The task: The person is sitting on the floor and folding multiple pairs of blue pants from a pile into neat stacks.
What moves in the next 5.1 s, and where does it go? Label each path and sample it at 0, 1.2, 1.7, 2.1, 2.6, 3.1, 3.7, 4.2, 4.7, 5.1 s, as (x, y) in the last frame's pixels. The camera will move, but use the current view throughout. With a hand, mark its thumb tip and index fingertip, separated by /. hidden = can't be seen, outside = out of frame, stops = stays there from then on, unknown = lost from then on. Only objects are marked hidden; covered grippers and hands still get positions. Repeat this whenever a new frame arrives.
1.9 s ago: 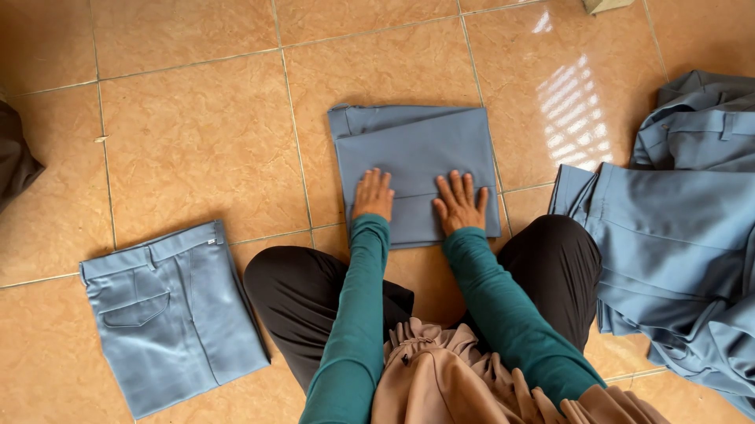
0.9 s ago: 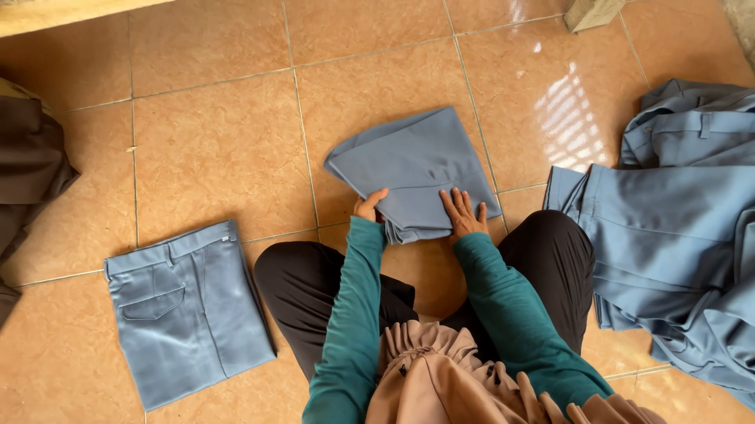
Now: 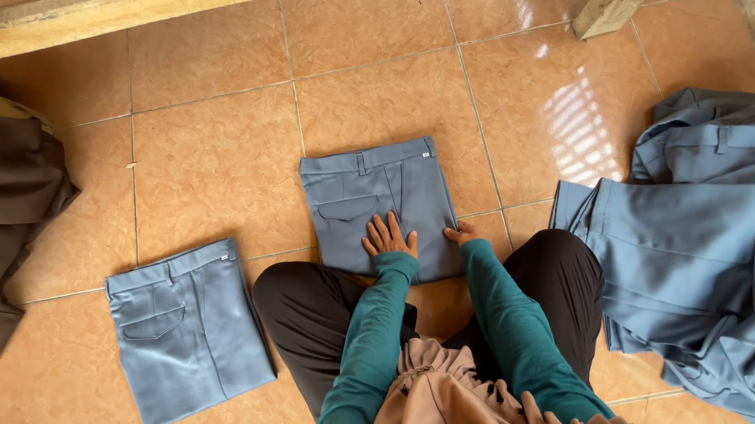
folded blue pants: (380, 210) (417, 177) (415, 182) (417, 162) (415, 161) (413, 175) (417, 180) (419, 176) stops
left hand: (413, 233)/(390, 214) (369, 198)/(348, 194) (421, 200)/(413, 176) (417, 170)/(408, 147) (413, 170)/(404, 147) (387, 181)/(372, 163) (360, 201)/(354, 206) (353, 193)/(350, 202) (362, 214)/(354, 216) (433, 202)/(424, 177)
right hand: (443, 229)/(449, 221) (488, 206)/(504, 199) (424, 186)/(434, 164) (425, 164)/(435, 143) (425, 165)/(433, 143) (449, 170)/(461, 149) (478, 170)/(486, 169) (480, 172)/(490, 171) (489, 219)/(498, 198) (439, 178)/(451, 156)

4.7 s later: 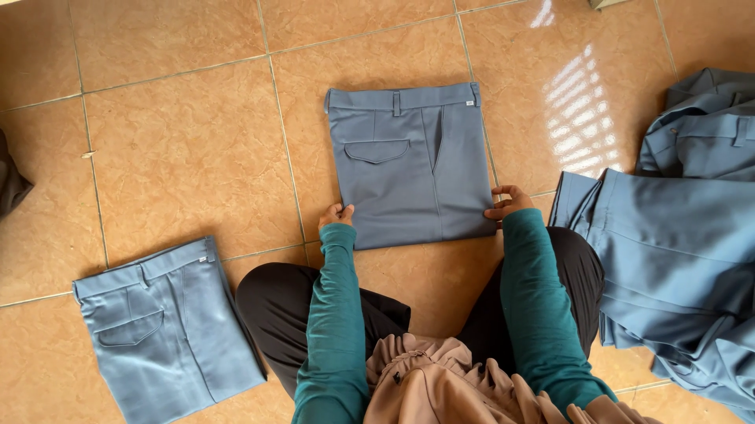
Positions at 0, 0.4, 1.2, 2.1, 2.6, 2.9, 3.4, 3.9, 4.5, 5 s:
folded blue pants: (412, 166) (409, 165) (411, 162) (419, 166) (412, 160) (318, 164) (155, 305) (179, 330) (140, 357) (156, 344)
left hand: (351, 205)/(342, 206) (427, 199)/(418, 172) (409, 158)/(395, 133) (376, 173)/(353, 177) (363, 161)/(347, 163) (273, 161)/(255, 162) (112, 307)/(97, 317) (145, 338)/(125, 345) (182, 318)/(140, 311) (208, 299)/(180, 297)
right hand: (485, 215)/(495, 192) (433, 172)/(447, 148) (427, 150)/(439, 124) (466, 155)/(482, 150) (456, 145)/(469, 140) (367, 142)/(385, 136) (191, 267)/(223, 234) (227, 321)/(240, 289) (199, 286)/(182, 256) (216, 287)/(202, 258)

